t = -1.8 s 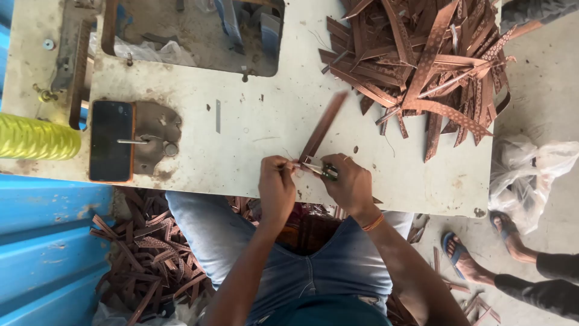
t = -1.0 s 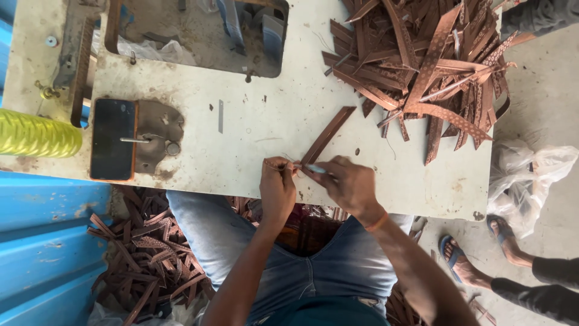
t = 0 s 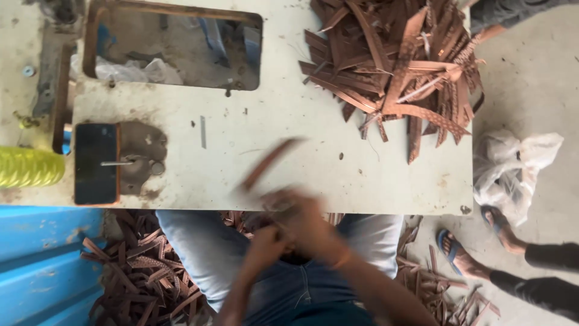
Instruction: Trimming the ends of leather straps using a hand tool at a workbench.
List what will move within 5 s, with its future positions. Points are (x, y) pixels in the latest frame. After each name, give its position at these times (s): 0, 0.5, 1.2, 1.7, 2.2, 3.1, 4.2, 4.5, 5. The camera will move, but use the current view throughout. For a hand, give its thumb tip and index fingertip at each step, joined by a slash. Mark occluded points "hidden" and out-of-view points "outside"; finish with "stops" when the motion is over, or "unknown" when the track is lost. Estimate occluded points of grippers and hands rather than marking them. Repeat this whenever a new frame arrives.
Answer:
metal thread snips: (280, 205) (399, 104) (326, 198) (379, 171) (338, 174) (323, 177) (317, 180) (322, 179) (316, 177)
brown V-shaped leather strap: hidden hidden (307, 169) (310, 150) (320, 155) (316, 148) (316, 150) (311, 149) (315, 150)
left hand: (272, 220)/(272, 225) (299, 220)/(293, 222) (311, 241)/(306, 240) (304, 187)/(302, 179) (312, 187)/(303, 172) (307, 173)/(303, 173) (302, 178)/(301, 177) stops
right hand: (272, 221)/(268, 202) (394, 104)/(411, 88) (318, 194)/(309, 189) (379, 176)/(367, 161) (331, 177)/(338, 173) (328, 183)/(326, 166) (329, 181)/(322, 174) (327, 184)/(327, 174) (327, 179)/(318, 170)

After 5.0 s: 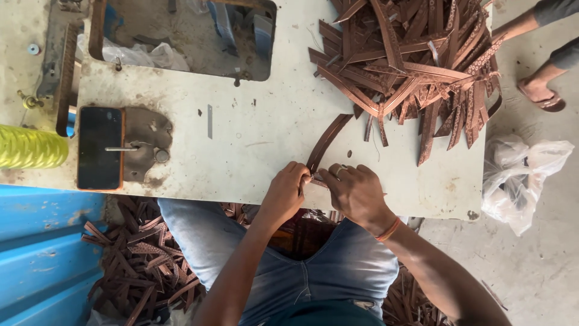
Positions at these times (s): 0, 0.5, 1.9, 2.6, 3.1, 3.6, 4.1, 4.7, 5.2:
metal thread snips: (319, 177) (320, 179) (328, 180) (316, 174) (316, 172) (312, 169) (338, 175) (397, 111) (347, 139)
left hand: (307, 179)/(307, 177) (302, 179)/(302, 177) (297, 174)/(294, 172) (298, 176)/(299, 169) (295, 168)/(293, 167) (294, 166)/(292, 170) (231, 181)/(233, 183) (293, 211)/(279, 212) (306, 231)/(305, 231)
right hand: (331, 180)/(323, 170) (328, 182)/(323, 173) (322, 184)/(331, 167) (323, 176)/(321, 164) (317, 171)/(319, 170) (316, 172)/(317, 169) (337, 181)/(338, 175) (384, 116)/(386, 92) (333, 140)/(334, 131)

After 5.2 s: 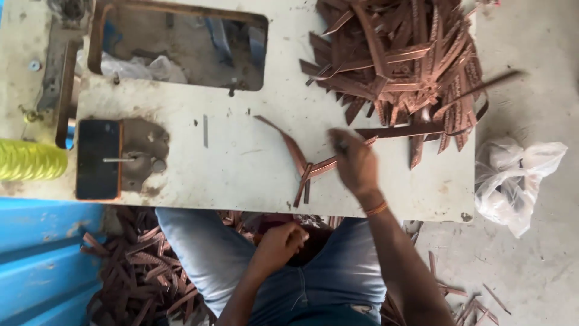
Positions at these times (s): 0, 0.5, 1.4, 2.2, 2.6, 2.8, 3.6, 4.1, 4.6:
metal thread snips: (341, 145) (339, 178) (317, 171) (325, 180) (309, 178) (308, 179) (307, 177) (310, 176) (304, 178)
brown V-shaped leather strap: (302, 165) (299, 165) (287, 154) (306, 152) stops
left hand: (303, 236)/(303, 237) (313, 178)/(287, 159) (288, 177)/(285, 169) (293, 177)/(291, 179) (294, 175)/(292, 175) (295, 175)/(292, 176) (293, 174)/(291, 175) stops
right hand: (327, 146)/(328, 137) (337, 182)/(339, 167) (324, 174)/(311, 153) (319, 182)/(320, 170) (317, 181)/(315, 173) (317, 181)/(312, 174) (312, 180)/(309, 169) (314, 179)/(313, 176) (305, 182)/(308, 179)

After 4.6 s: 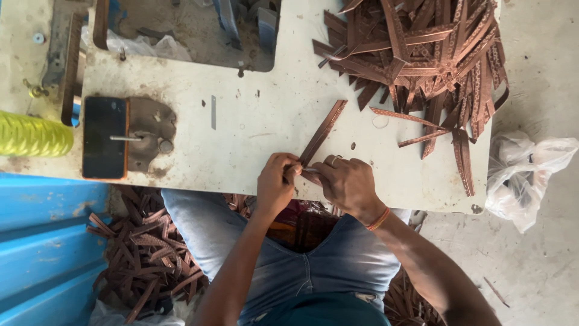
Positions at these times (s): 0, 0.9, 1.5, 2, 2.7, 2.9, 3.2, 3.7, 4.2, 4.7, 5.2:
metal thread snips: (312, 169) (325, 177) (339, 172) (454, 140) (369, 166) (339, 184) (321, 173) (321, 159) (326, 177) (336, 177) (317, 171)
brown V-shaped leather strap: (451, 129) (451, 129) (451, 129) (448, 135) (315, 156) (302, 144) (300, 141) (298, 141) (314, 137) stops
left hand: (297, 166)/(296, 165) (300, 169)/(297, 172) (297, 224)/(293, 224) (284, 205)/(273, 198) (301, 162)/(304, 159) (292, 165)/(282, 159) (294, 168)/(286, 165) (291, 182)/(295, 169) (304, 171)/(304, 166) stops
right hand: (312, 174)/(316, 170) (312, 185)/(325, 160) (329, 176)/(330, 158) (442, 134)/(461, 129) (349, 169)/(342, 158) (336, 183)/(333, 169) (325, 176)/(319, 161) (313, 158)/(322, 155) (315, 175)/(316, 168) (325, 183)/(330, 161) (326, 176)/(324, 168)

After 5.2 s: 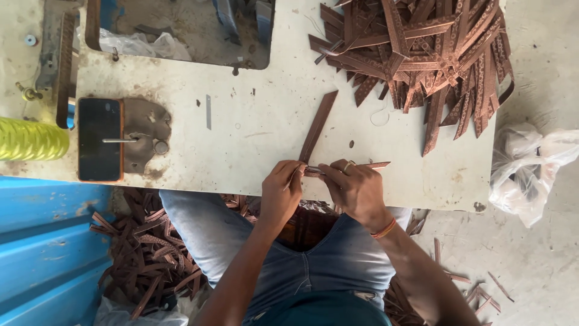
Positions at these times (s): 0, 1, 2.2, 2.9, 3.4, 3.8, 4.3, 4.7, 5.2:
metal thread snips: (315, 170) (314, 169) (313, 170) (312, 169) (329, 168) (312, 169) (304, 169) (329, 171) (308, 167)
left hand: (301, 168)/(302, 165) (302, 168)/(303, 166) (297, 166)/(299, 167) (297, 168)/(298, 167) (289, 165)/(294, 167) (292, 165)/(293, 166) (282, 166)/(286, 167) (288, 167)/(293, 168) (290, 164)/(294, 166)
right hand: (324, 175)/(323, 167) (324, 172)/(319, 164) (321, 175)/(319, 168) (320, 169)/(318, 166) (322, 173)/(331, 161) (320, 177)/(319, 164) (324, 178)/(308, 165) (326, 174)/(333, 156) (320, 171)/(316, 163)

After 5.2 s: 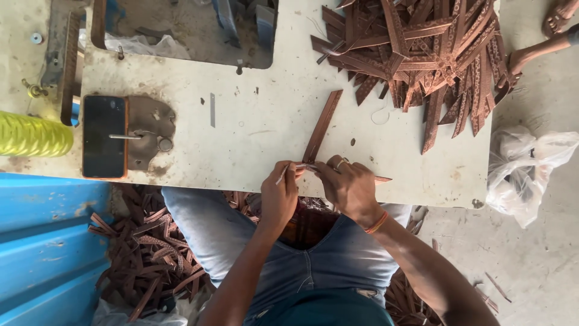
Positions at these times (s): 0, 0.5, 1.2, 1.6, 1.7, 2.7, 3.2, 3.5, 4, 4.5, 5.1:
metal thread snips: (310, 168) (327, 184) (298, 180) (382, 107) (391, 100) (342, 151) (341, 163) (328, 172) (319, 167) (317, 167) (335, 177)
brown V-shaped leather strap: (318, 137) (319, 152) (178, 254) hidden hidden hidden hidden hidden hidden hidden hidden
left hand: (293, 165)/(297, 167) (279, 173)/(289, 176) (292, 209)/(288, 210) (303, 211)/(296, 212) (307, 217)/(302, 219) (306, 164)/(299, 154) (305, 162)/(302, 159) (301, 163)/(304, 158) (301, 162)/(305, 158) (303, 161)/(305, 159) (303, 168)/(300, 164)
right hand: (322, 171)/(318, 163) (328, 187)/(329, 177) (306, 179)/(296, 162) (376, 106)/(378, 108) (381, 98)/(393, 94) (340, 155)/(340, 137) (325, 168)/(328, 157) (324, 175)/(327, 161) (323, 172)/(323, 166) (318, 172)/(320, 166) (324, 176)/(329, 164)

